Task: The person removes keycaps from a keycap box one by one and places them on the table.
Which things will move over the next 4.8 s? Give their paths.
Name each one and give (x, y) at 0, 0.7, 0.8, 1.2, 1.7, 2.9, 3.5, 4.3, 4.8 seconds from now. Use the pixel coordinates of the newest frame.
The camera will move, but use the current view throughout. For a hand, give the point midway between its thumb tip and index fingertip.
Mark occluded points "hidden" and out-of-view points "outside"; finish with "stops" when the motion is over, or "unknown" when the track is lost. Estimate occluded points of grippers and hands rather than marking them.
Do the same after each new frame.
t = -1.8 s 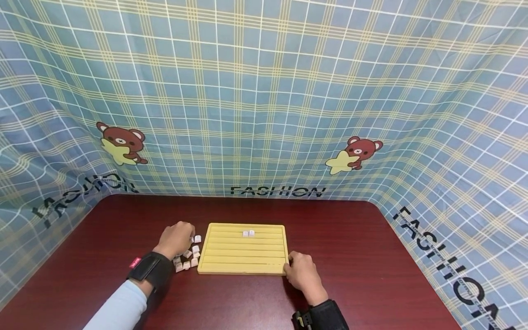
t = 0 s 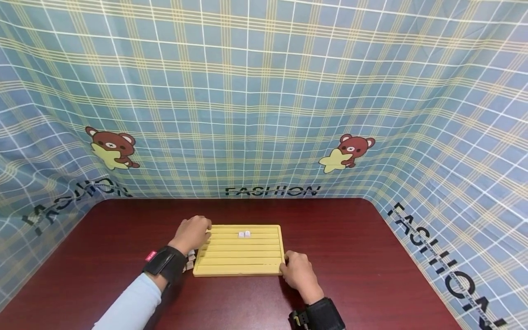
white keycap: (241, 235) (241, 235) (241, 235) (241, 235) (244, 234) (243, 234) (225, 232) (179, 238) (162, 254)
left hand: (210, 233) (238, 234) (240, 234) (241, 236) (240, 234) (238, 233) (221, 233) (176, 242) (157, 257)

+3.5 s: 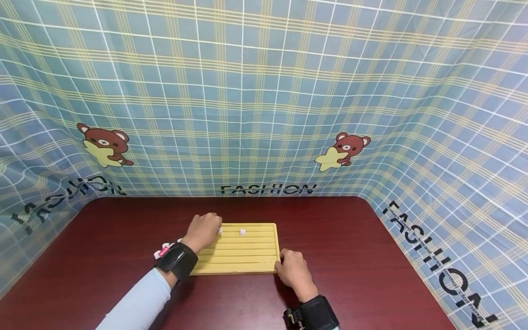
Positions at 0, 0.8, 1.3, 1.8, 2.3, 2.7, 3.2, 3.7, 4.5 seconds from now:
white keycap: (220, 230) (174, 236) (156, 253) (157, 263) stops
left hand: (217, 231) (171, 240) (151, 255) (152, 265) (152, 265) (150, 267) (153, 264) (185, 248) (234, 234)

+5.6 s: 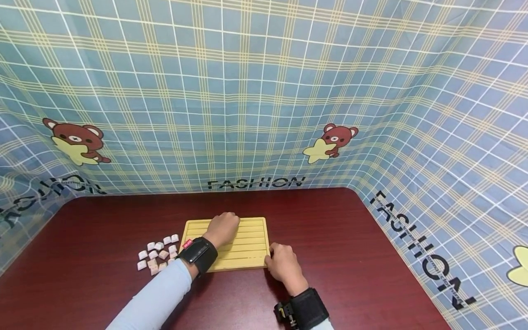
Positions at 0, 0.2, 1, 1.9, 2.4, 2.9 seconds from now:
white keycap: hidden hidden (227, 226) hidden hidden (137, 273)
left hand: (232, 228) (232, 229) (224, 230) (168, 241) (138, 261) (141, 275)

